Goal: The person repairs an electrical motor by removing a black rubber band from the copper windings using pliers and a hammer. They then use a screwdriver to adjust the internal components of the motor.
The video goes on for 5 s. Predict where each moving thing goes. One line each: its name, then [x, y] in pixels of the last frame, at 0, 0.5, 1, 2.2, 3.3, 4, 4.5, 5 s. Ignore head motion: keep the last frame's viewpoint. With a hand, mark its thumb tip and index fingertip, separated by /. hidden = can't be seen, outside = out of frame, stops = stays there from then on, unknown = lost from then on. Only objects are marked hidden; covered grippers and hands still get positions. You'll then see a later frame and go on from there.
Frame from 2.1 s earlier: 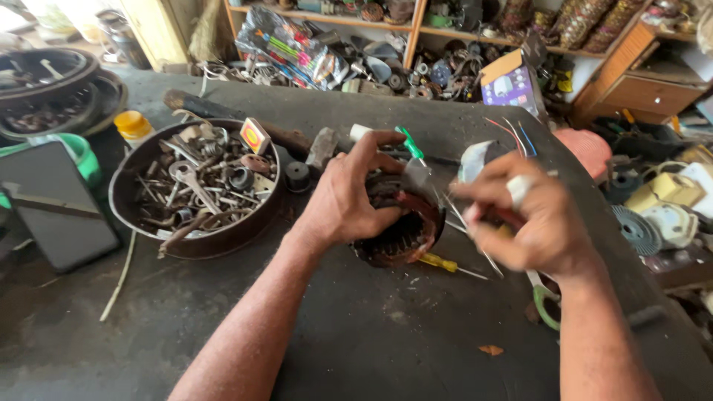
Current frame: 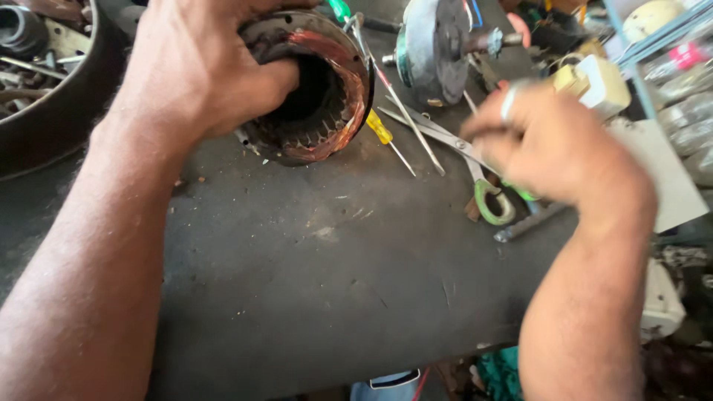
motor stator with copper windings: [305, 87] [299, 59] [309, 106] [342, 147] [341, 147] [336, 143] [320, 117] [307, 98]
left hand: [285, 66]/outside [281, 27]/outside [293, 87]/[301, 6] [209, 136]/[203, 117] [198, 190]/[199, 108] [262, 200]/[265, 93] [287, 168]/[287, 34] [289, 84]/[274, 4]

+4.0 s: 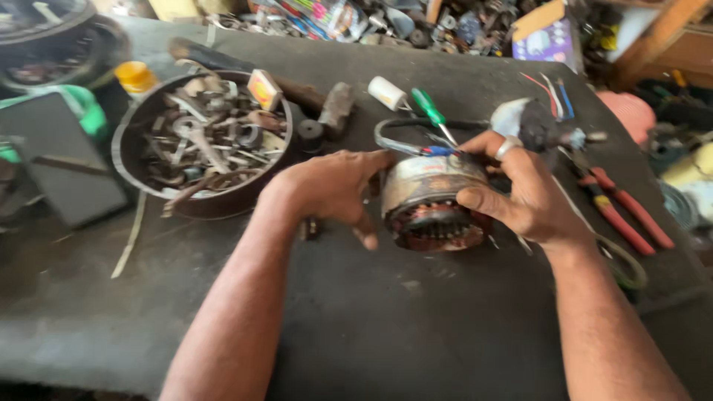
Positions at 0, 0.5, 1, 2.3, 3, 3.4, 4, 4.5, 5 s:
motor stator with copper windings: [436, 202] [426, 184] [418, 171] [424, 175] [427, 175] [427, 174] [422, 167] [427, 162] [432, 166]
red-handled pliers: [609, 204] [609, 204] [609, 204] [609, 204] [609, 204] [609, 204] [609, 204] [649, 184] [515, 181]
left hand: [375, 238]/[386, 165] [401, 215]/[410, 131] [409, 162]/[403, 113] [430, 148]/[431, 122] [436, 141]/[436, 124] [435, 140]/[434, 122] [423, 136]/[424, 112] [402, 158]/[427, 109] [417, 162]/[445, 111]
right hand: [463, 198]/[461, 163] [459, 172]/[449, 137] [463, 167]/[470, 143] [444, 156]/[454, 138] [453, 144]/[457, 126] [458, 141]/[453, 127] [595, 171]/[618, 145] [612, 165]/[635, 140] [563, 173]/[510, 150]

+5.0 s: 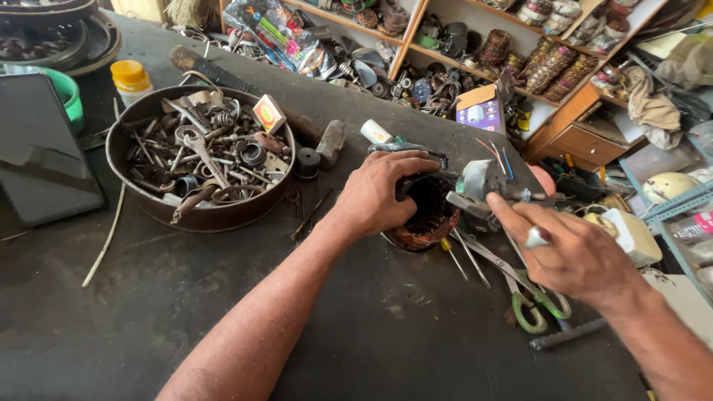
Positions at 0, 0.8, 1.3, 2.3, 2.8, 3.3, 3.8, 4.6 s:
motor stator with copper windings: [419, 208] [413, 214] [420, 213] [405, 201] [395, 204] [392, 212] [397, 214] [398, 214]
red-handled pliers: [515, 226] [495, 224] [515, 242] [567, 258] [604, 263] stops
left hand: [406, 203]/[434, 165] [403, 202]/[438, 167] [400, 206]/[436, 172] [393, 191]/[410, 156] [396, 182]/[394, 158] [402, 192]/[392, 171] [414, 174]/[392, 172] [398, 183]/[410, 172]
right hand: [522, 226]/[489, 203] [525, 224]/[487, 201] [513, 224]/[484, 205] [561, 244]/[557, 226] [483, 194]/[481, 179] [406, 216]/[419, 180] [406, 216]/[422, 186] [426, 191]/[436, 188]

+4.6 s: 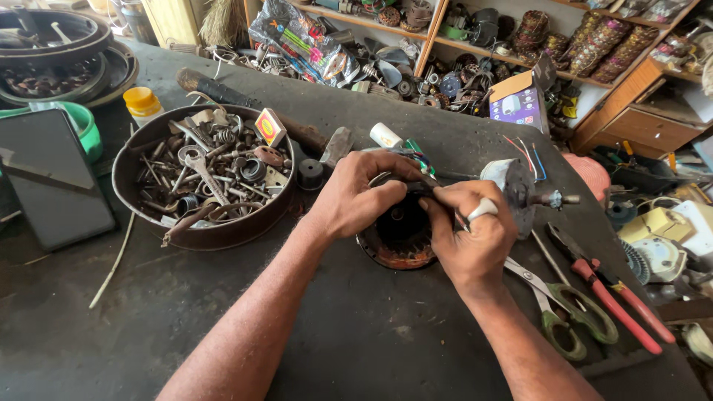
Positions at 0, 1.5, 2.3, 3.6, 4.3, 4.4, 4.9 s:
motor stator with copper windings: [400, 223] [399, 218] [401, 224] [395, 240] [412, 221] [410, 220] [415, 216]
left hand: [397, 189]/[413, 176] [389, 181]/[408, 171] [399, 209]/[412, 183] [404, 162]/[400, 156] [408, 249]/[414, 166] [407, 246]/[407, 162] [412, 250]/[405, 159]
right hand: [430, 196]/[440, 193] [432, 201]/[438, 192] [429, 217]/[444, 194] [422, 237]/[418, 217] [534, 187]/[539, 179] [568, 204]/[576, 192] [574, 264]/[580, 232]

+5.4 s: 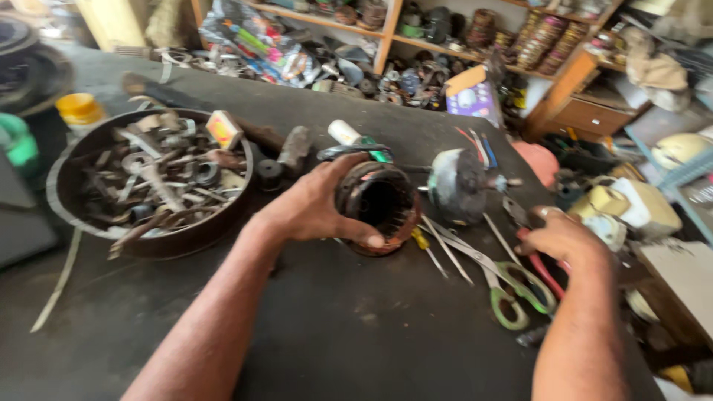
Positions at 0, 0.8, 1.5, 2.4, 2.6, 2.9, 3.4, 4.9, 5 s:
red-handled pliers: [540, 251] [399, 206] [420, 206] [433, 211] [480, 187] [534, 168] [508, 228] stops
left hand: [372, 244]/[364, 152] [372, 251]/[355, 152] [373, 252]/[363, 152] [374, 254]/[368, 154] [369, 254]/[366, 156] [366, 251]/[366, 154] [367, 226]/[373, 157] [384, 218]/[368, 195] [386, 218]/[370, 200]
right hand: [520, 245]/[533, 214] [422, 208]/[421, 189] [422, 196]/[432, 186] [411, 212]/[415, 199] [406, 226]/[410, 214] [502, 179]/[507, 182] [492, 178]/[501, 173] [397, 212]/[407, 194] [397, 208]/[409, 194]

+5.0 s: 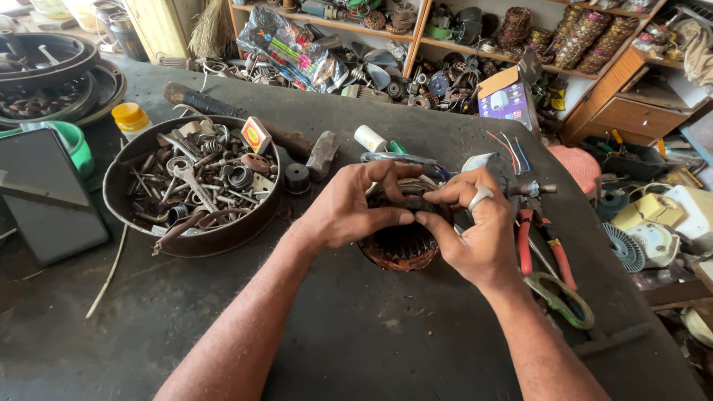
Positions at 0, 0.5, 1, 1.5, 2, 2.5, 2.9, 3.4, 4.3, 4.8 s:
left hand: [409, 223]/[394, 205] [404, 221]/[393, 184] [410, 212]/[394, 184] [407, 205]/[391, 179] [406, 202]/[391, 177] [409, 200]/[391, 176] [409, 202]/[392, 177] [408, 200]/[392, 175] [409, 197]/[392, 173] [395, 246]/[394, 197]
right hand: [420, 213]/[433, 199] [448, 183]/[450, 185] [426, 206]/[429, 203] [425, 197]/[434, 190] [427, 195]/[437, 187] [428, 189]/[429, 183] [425, 192]/[445, 179] [433, 191]/[430, 183] [432, 188]/[435, 183] [412, 236]/[420, 214]

